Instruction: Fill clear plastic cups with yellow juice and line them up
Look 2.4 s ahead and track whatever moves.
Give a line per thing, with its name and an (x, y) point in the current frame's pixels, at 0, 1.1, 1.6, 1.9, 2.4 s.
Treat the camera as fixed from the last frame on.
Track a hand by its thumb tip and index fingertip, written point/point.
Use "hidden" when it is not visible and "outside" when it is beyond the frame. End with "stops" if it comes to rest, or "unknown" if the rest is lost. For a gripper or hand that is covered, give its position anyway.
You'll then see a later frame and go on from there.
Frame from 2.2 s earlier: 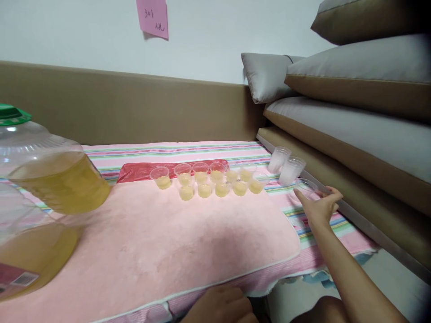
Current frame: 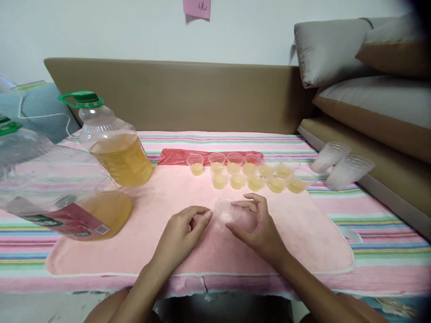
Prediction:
left hand: (211, 213)/(212, 216) (217, 219)/(218, 220) (217, 218)/(217, 215) (217, 219)/(217, 215) (221, 225)/(220, 216)

